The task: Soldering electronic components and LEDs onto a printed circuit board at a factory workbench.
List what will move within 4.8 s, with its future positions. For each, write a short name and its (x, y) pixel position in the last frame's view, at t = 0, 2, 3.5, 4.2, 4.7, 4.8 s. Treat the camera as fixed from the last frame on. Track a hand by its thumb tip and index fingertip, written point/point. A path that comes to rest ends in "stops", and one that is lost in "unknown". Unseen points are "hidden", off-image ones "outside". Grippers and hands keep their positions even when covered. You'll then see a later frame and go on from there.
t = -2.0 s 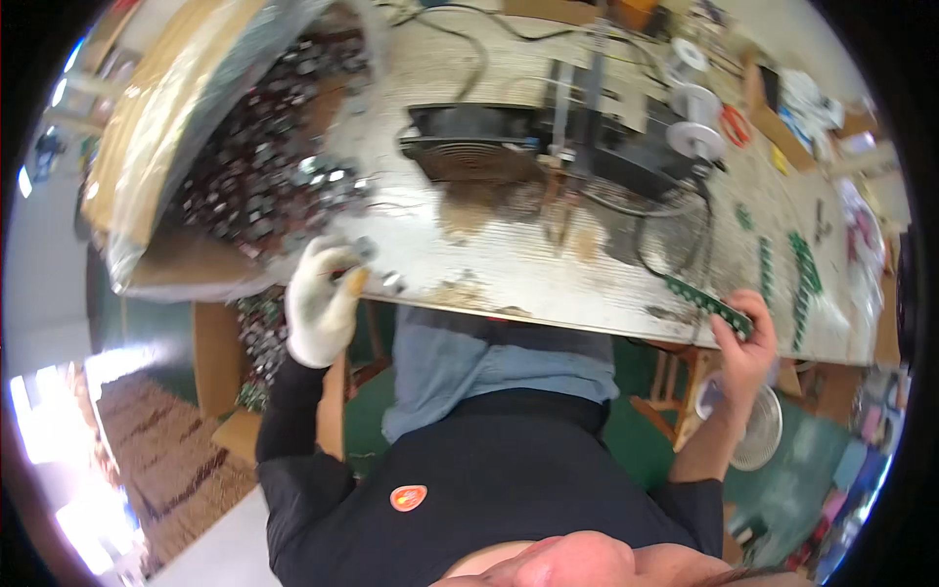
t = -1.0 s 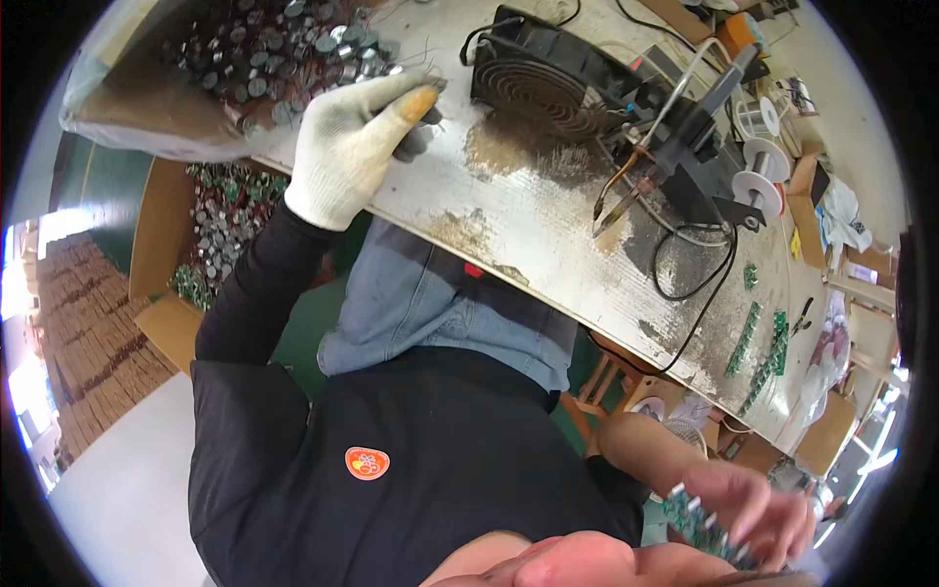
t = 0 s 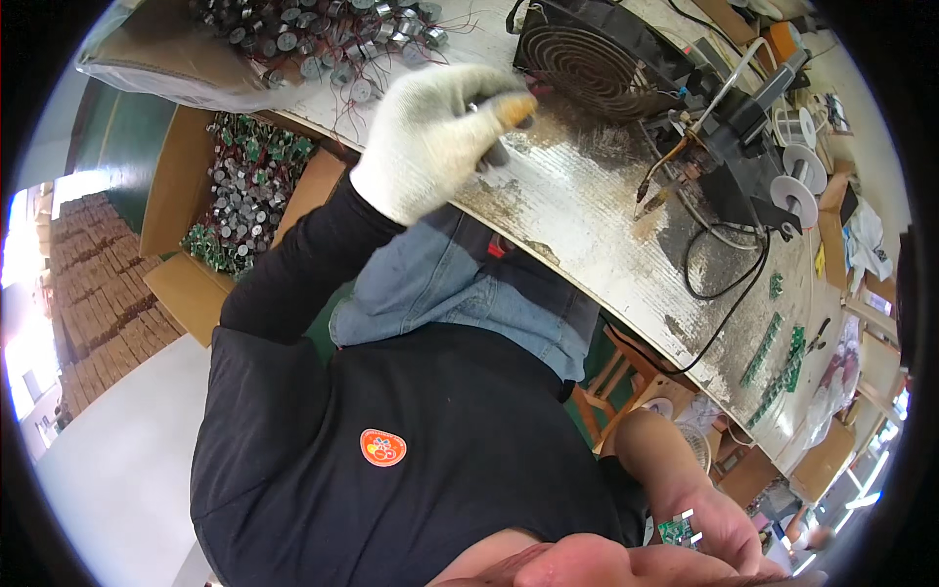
green circuit board strip: (678, 531) (599, 276) (594, 280) (592, 279) (626, 274) (621, 266)
small round metal motor with wires: hidden (553, 162) hidden hidden (567, 147) (567, 147)
left hand: (530, 106)/(527, 104) (605, 225)/(588, 222) (593, 225)/(587, 227) (594, 223)/(588, 222) (507, 158)/(510, 119) (455, 125)/(461, 96)
right hand: outside (606, 266)/(614, 246) (599, 272)/(608, 252) (599, 266)/(605, 248) (647, 250)/(644, 234) (641, 251)/(641, 232)

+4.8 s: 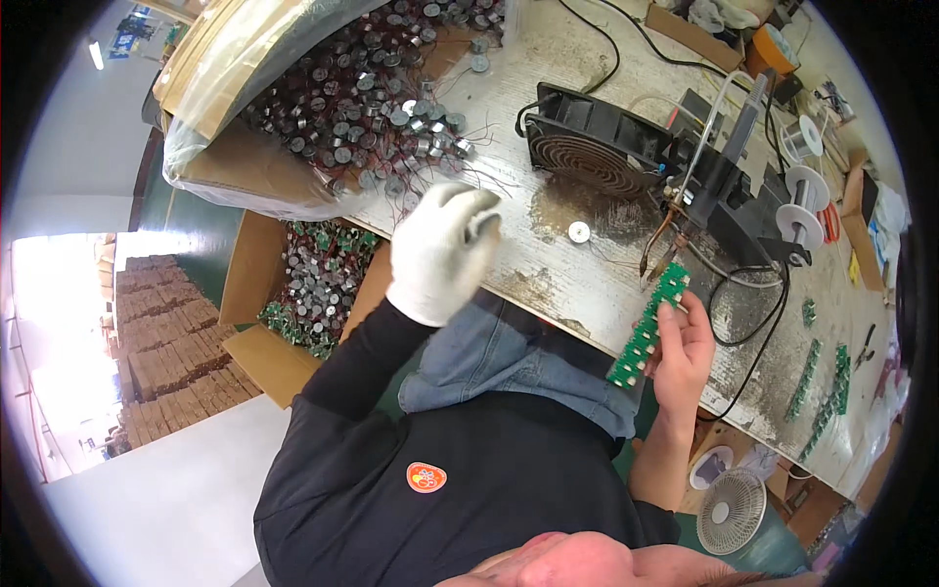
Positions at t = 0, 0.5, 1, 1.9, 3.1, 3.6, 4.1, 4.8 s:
green circuit board strip: (648, 326) (648, 314) (646, 316) (629, 319) (636, 318) (639, 319) (634, 320) (626, 325)
small round metal motor with wires: hidden hidden hidden (531, 234) hidden hidden (548, 250) hidden
left hand: (488, 223)/(490, 198) (467, 149)/(460, 122) (483, 153)/(480, 141) (589, 298)/(590, 283) (465, 229)/(452, 211) (513, 234)/(508, 208) (597, 300)/(596, 295) (616, 302)/(609, 304)
right hand: (664, 310)/(666, 291) (642, 321)/(667, 281) (640, 320)/(661, 282) (624, 334)/(649, 286) (629, 331)/(656, 284) (630, 333)/(657, 286) (626, 340)/(653, 287) (616, 345)/(645, 291)

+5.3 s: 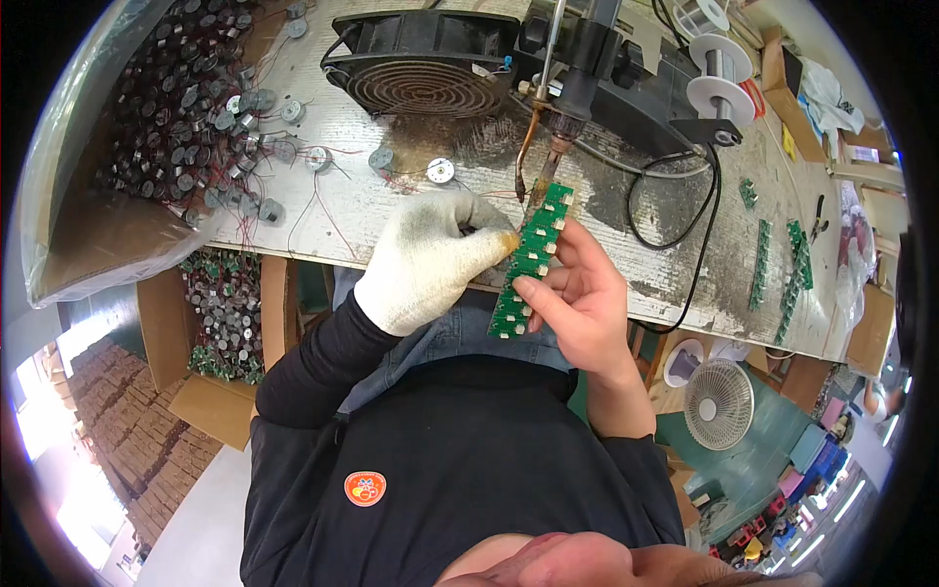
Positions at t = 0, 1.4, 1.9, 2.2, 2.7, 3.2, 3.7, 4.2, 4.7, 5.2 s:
green circuit board strip: (531, 261) (528, 269) (530, 267) (529, 271) (549, 257) (551, 246) (551, 245) (546, 239) (534, 246) (528, 244)
small round metal motor with wires: (440, 170) (440, 170) (440, 170) (440, 170) (440, 170) (440, 170) (440, 170) (440, 170) (440, 170) (444, 147)
small round metal motor with wires: hidden hidden hidden hidden (430, 195) (430, 195) (430, 195) (430, 195) (430, 195) (415, 152)
small round metal motor with wires: (381, 160) (381, 160) (381, 160) (381, 160) (381, 160) (386, 161) (390, 163) (394, 164) (392, 174) (389, 183)
left hand: (506, 238)/(498, 242) (502, 233)/(506, 241) (504, 223)/(510, 234) (500, 222)/(509, 234) (423, 221)/(418, 191) (376, 199)/(392, 169) (344, 183)/(360, 151) (390, 179)/(405, 173) (482, 239)/(481, 229) (466, 208)/(464, 198)
right hand: (525, 286)/(543, 216) (524, 293)/(542, 223) (524, 291)/(542, 219) (524, 292)/(542, 222) (543, 279)/(567, 215) (551, 264)/(570, 206) (548, 263)/(565, 205) (540, 275)/(569, 204) (528, 283)/(558, 205) (526, 282)/(555, 202)

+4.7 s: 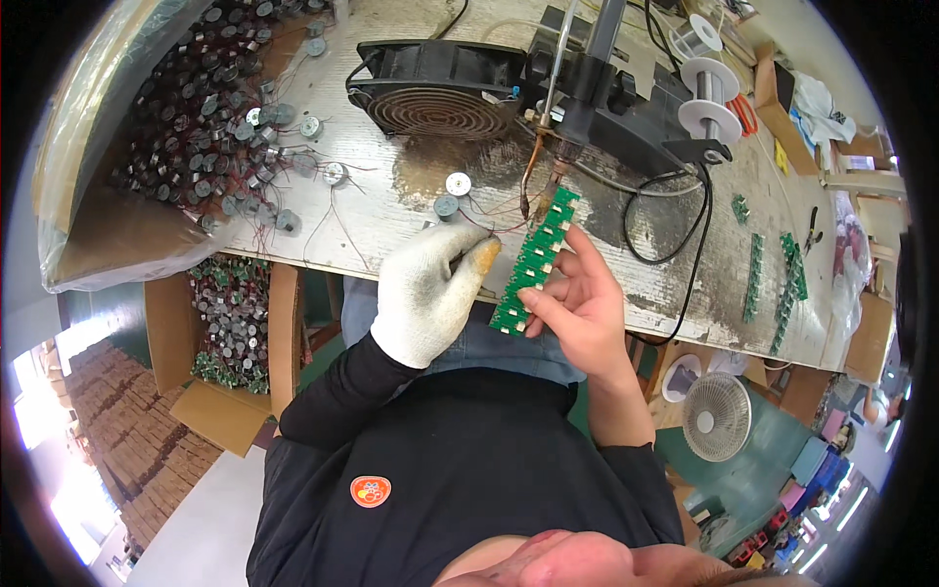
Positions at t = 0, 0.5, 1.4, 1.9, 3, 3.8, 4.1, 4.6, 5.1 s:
green circuit board strip: (536, 261) (530, 259) (538, 257) (538, 253) (537, 260) (537, 260) (537, 260) (540, 256) (553, 252)
small round metal motor with wires: (458, 183) (455, 168) (475, 170) stops
small round metal motor with wires: (446, 205) (429, 172) (449, 163) stops
small round metal motor with wires: (406, 191) (402, 200) (439, 210) (445, 207) stops
left hand: (488, 253)/(487, 245) (474, 225)/(472, 215) (508, 235)/(511, 238) (509, 234)/(517, 235) (498, 239)/(499, 235) (498, 230)/(506, 237) (498, 232)/(506, 238) (462, 237)/(466, 217) (311, 224)/(341, 201)

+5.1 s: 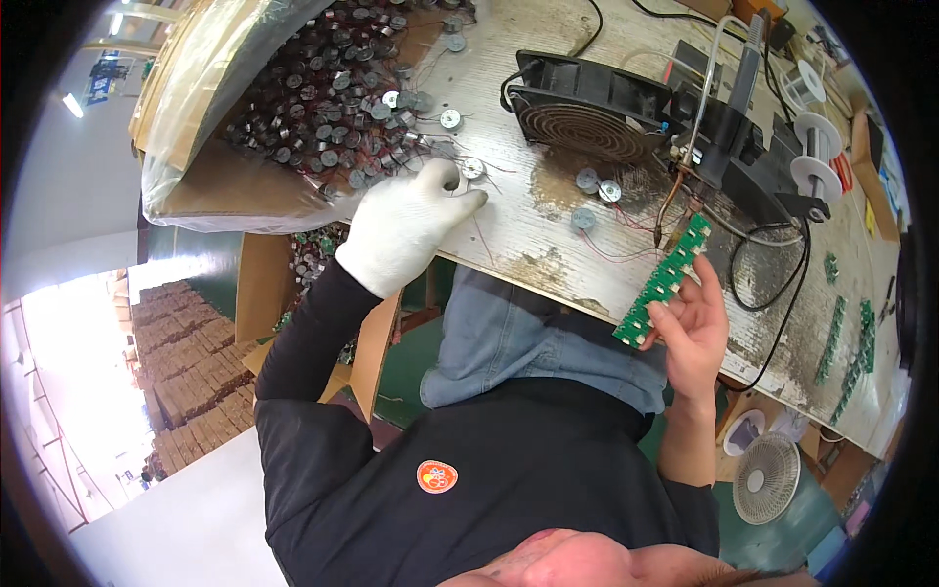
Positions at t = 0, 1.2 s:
small round metal motor with wires: (472, 169) (523, 208)
left hand: (441, 211)/(474, 196) (574, 248)/(572, 239)
right hand: (655, 308)/(689, 248) (636, 320)/(687, 245)

